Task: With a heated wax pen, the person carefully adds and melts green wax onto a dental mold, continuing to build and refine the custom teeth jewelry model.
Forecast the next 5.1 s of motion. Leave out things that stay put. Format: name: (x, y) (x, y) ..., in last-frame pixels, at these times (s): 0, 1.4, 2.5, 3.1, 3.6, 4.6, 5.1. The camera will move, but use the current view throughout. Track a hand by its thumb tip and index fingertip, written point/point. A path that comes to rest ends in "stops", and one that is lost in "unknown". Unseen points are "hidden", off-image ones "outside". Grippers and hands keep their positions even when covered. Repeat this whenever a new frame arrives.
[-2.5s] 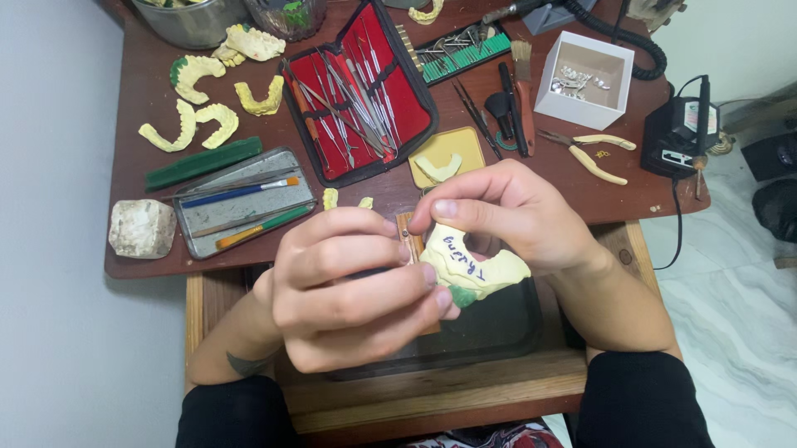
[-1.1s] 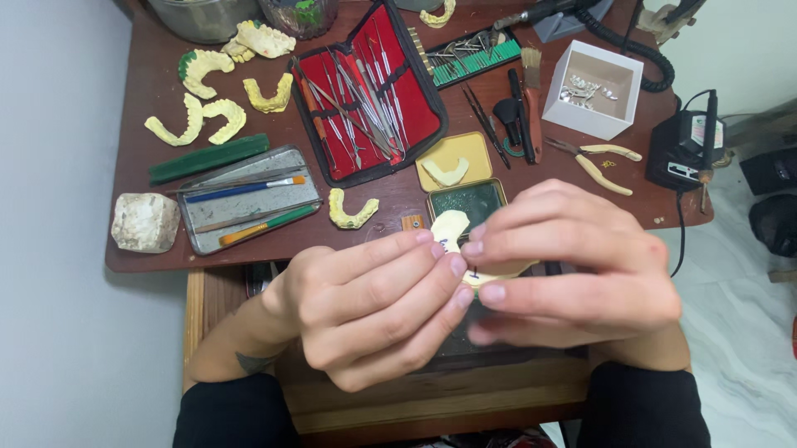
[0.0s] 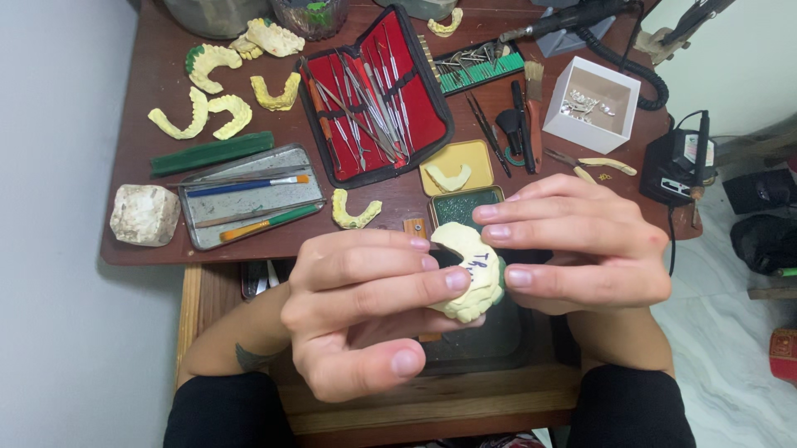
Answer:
pale yellow dental mold with blue writing: (470, 274) (476, 314) (484, 289) (484, 288) (490, 290) (503, 283) (490, 290)
small green wax tooth piece: (499, 281) (498, 334) (508, 273) (504, 271) (513, 279) (519, 295) (511, 307)
left hand: (455, 319)/(406, 354) (468, 335)/(480, 339) (474, 359)/(497, 252) (468, 364)/(500, 248) (481, 363)/(505, 247) (492, 302)/(502, 292) (481, 311)/(488, 299)
right hand: (513, 281)/(510, 275) (520, 340)/(509, 329) (509, 295)/(529, 256) (511, 289)/(525, 252) (527, 282)/(525, 260) (511, 300)/(531, 268) (505, 307)/(523, 281)

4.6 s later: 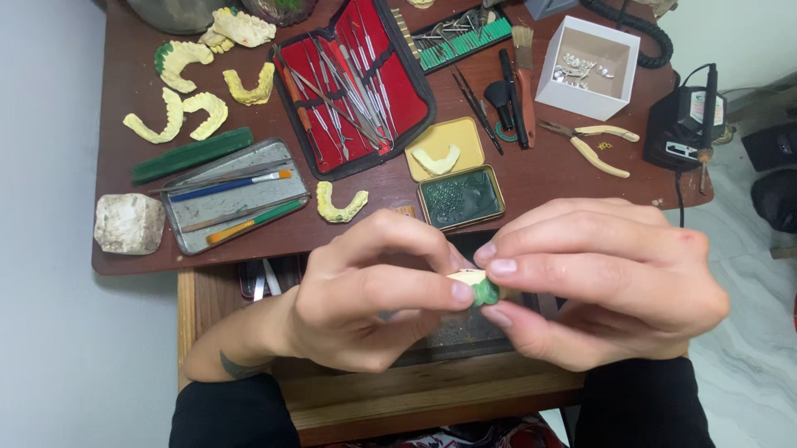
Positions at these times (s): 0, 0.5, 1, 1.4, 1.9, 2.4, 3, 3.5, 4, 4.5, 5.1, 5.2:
pale yellow dental mold with blue writing: (468, 280) (454, 290) (470, 305) (462, 307) (455, 307) (437, 279) (437, 278) (429, 292) (426, 297) (357, 179) (429, 249) (433, 272)
small green wax tooth piece: (486, 292) (477, 306) (470, 299) (454, 280) (447, 279) (443, 307) (449, 300) (460, 321) (486, 311) (502, 231) (470, 245) (465, 273)
left hand: (460, 300)/(464, 292) (448, 311)/(451, 300) (451, 304)/(454, 264) (436, 289)/(444, 263) (432, 286)/(437, 260) (429, 311)/(435, 281) (446, 301)/(438, 279) (405, 309)/(441, 313) (441, 333)/(426, 344) (371, 145)/(358, 153) (454, 264)/(455, 237) (460, 291)/(455, 262)
right hand: (479, 298)/(496, 263) (471, 306)/(485, 279) (477, 293)/(482, 269) (467, 286)/(471, 257) (461, 283)/(465, 255) (448, 309)/(451, 289) (460, 296)/(459, 271) (472, 311)/(465, 288) (491, 302)/(482, 288) (505, 219)/(504, 204) (468, 241)/(490, 233) (468, 267)/(491, 260)

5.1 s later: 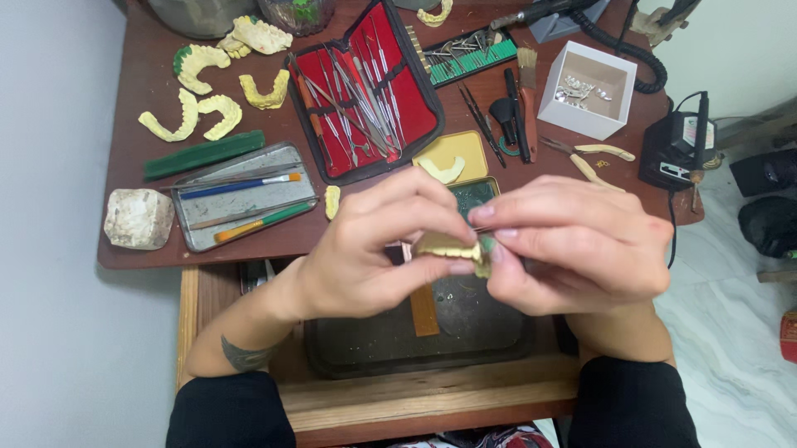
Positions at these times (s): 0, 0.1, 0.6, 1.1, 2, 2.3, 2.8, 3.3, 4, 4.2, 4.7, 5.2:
pale yellow dental mold with blue writing: (446, 249) (449, 270) (445, 275) (466, 249) (434, 253) (438, 259) (446, 276) (455, 293) (456, 267) (439, 290) (441, 320) (453, 331)
small green wax tooth piece: (487, 245) (482, 272) (475, 273) (524, 285) (479, 287) (483, 292) (490, 301) (497, 327) (461, 247) (455, 256) (458, 268) (467, 272)
left hand: (468, 265)/(472, 239) (474, 290)/(471, 262) (469, 280)/(467, 268) (454, 307)/(457, 298) (452, 306)/(463, 309) (458, 311)/(469, 318) (452, 334)/(476, 335) (465, 343)/(481, 352) (436, 337)/(451, 233) (401, 340)/(448, 243) (400, 378)/(433, 266) (427, 415)/(428, 270)
right hand: (485, 242)/(506, 235) (486, 265)/(506, 260) (475, 287)/(479, 269) (528, 291)/(563, 281) (484, 301)/(496, 278) (486, 303)/(497, 281) (481, 315)/(500, 283) (496, 335)/(548, 317) (491, 272)/(516, 255) (455, 318)/(491, 279) (466, 326)/(498, 302) (476, 334)/(513, 309)

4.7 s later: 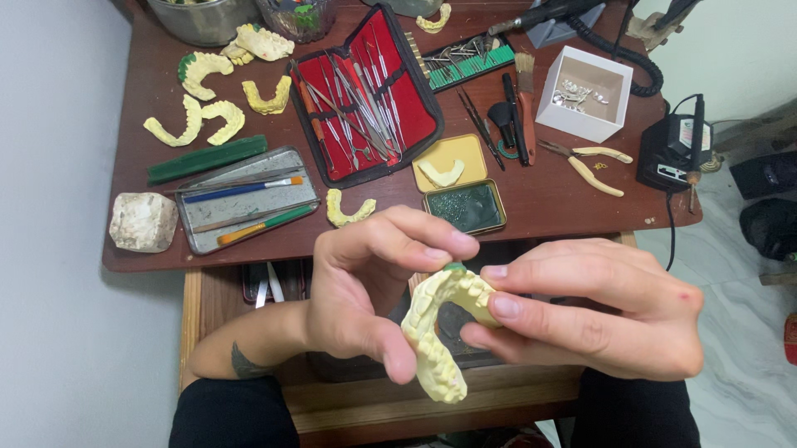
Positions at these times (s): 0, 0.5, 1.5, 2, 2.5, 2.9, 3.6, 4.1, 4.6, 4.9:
pale yellow dental mold with blue writing: (438, 317) (451, 328) (429, 343) (447, 353) (452, 360) (462, 366) (454, 363) (451, 345) stops
small green wax tooth piece: (455, 266) (464, 270) (465, 298) (479, 312) (479, 325) (478, 332) (479, 326) (477, 299) (479, 290) (477, 313)
left hand: (398, 373)/(431, 264) (425, 409)/(425, 268) (455, 344)/(445, 296) (460, 321)/(463, 313) (465, 330)/(464, 331) (457, 361)/(461, 351) (452, 327)/(458, 329) (477, 333)/(464, 275) (474, 328)/(461, 285) (452, 313)/(456, 310)
right hand: (464, 324)/(494, 300) (473, 331)/(510, 307) (477, 367)/(506, 298) (485, 335)/(492, 304) (490, 332)/(488, 316) (495, 334)/(488, 324) (484, 323)/(490, 312) (487, 305)/(488, 289) (488, 304)/(490, 281) (483, 310)/(490, 306)

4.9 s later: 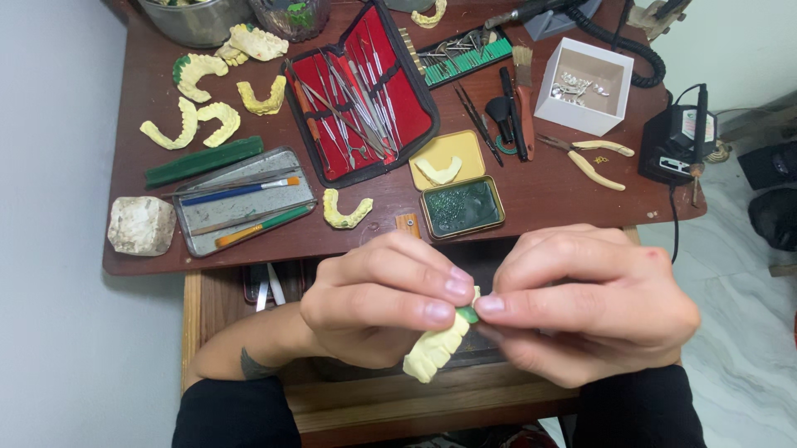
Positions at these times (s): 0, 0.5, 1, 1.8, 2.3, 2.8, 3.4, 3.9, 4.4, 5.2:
pale yellow dental mold with blue writing: (438, 342) (441, 362) (420, 326) (430, 335) (431, 337) (442, 335) (460, 340) (458, 329) (466, 330) (292, 128)
small green wax tooth piece: (468, 314) (469, 337) (455, 281) (451, 294) (447, 292) (441, 282) (470, 343) (472, 345) (504, 263) (542, 166)
left hand: (443, 314)/(447, 311) (460, 345)/(447, 340) (450, 328)/(417, 282) (446, 319)/(419, 305) (456, 330)/(414, 306) (457, 332)/(408, 294) (441, 365)/(447, 364) (460, 358)/(465, 374) (461, 368)/(474, 372) (348, 94)/(351, 72)
right hand: (475, 310)/(482, 307) (479, 335)/(486, 324) (461, 344)/(485, 280) (452, 322)/(477, 292) (457, 317)/(476, 291) (462, 310)/(468, 277) (484, 329)/(483, 333) (477, 340)/(477, 335) (501, 349)/(486, 335) (543, 155)/(552, 149)

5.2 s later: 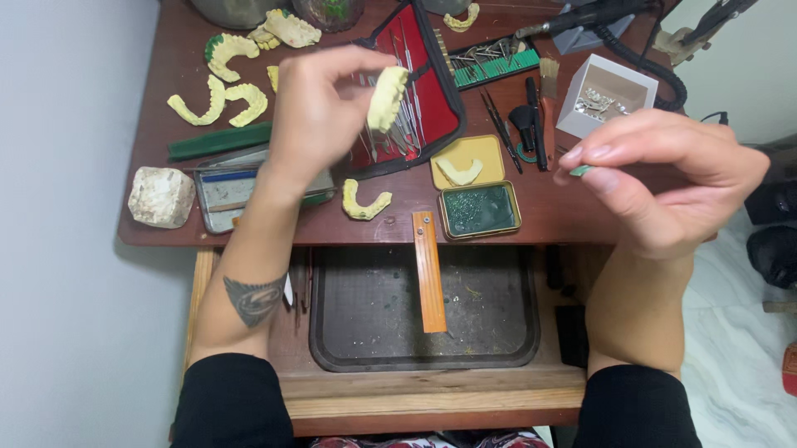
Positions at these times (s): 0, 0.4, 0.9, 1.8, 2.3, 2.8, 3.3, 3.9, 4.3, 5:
pale yellow dental mold with blue writing: (386, 100) (384, 80) (363, 93) stops
small green wax tooth piece: (580, 171) (582, 177) (602, 171) (555, 212) (544, 291) (497, 322) (487, 322) (491, 315) (492, 309) (519, 296)
darker yellow dental mold: (274, 78) (274, 78) (274, 78) (474, 236) (483, 297) (465, 304) (461, 304) (463, 307) (467, 299) (488, 317)
left hand: (390, 86)/(397, 64) (388, 79)/(392, 60) (295, 48)/(307, 29) (464, 284)/(478, 229) (468, 326)/(476, 249) (460, 308)/(501, 260) (461, 311)/(504, 250) (477, 299)/(529, 248) (479, 294)/(526, 249) (491, 281)/(502, 264)
right hand: (582, 161)/(593, 155) (589, 166)/(597, 164) (609, 161)/(617, 154) (561, 202)/(572, 193) (554, 296)/(556, 275) (523, 318)/(509, 314) (550, 319)/(497, 318) (545, 308)/(493, 312) (533, 300)/(495, 304) (531, 297)/(529, 284)

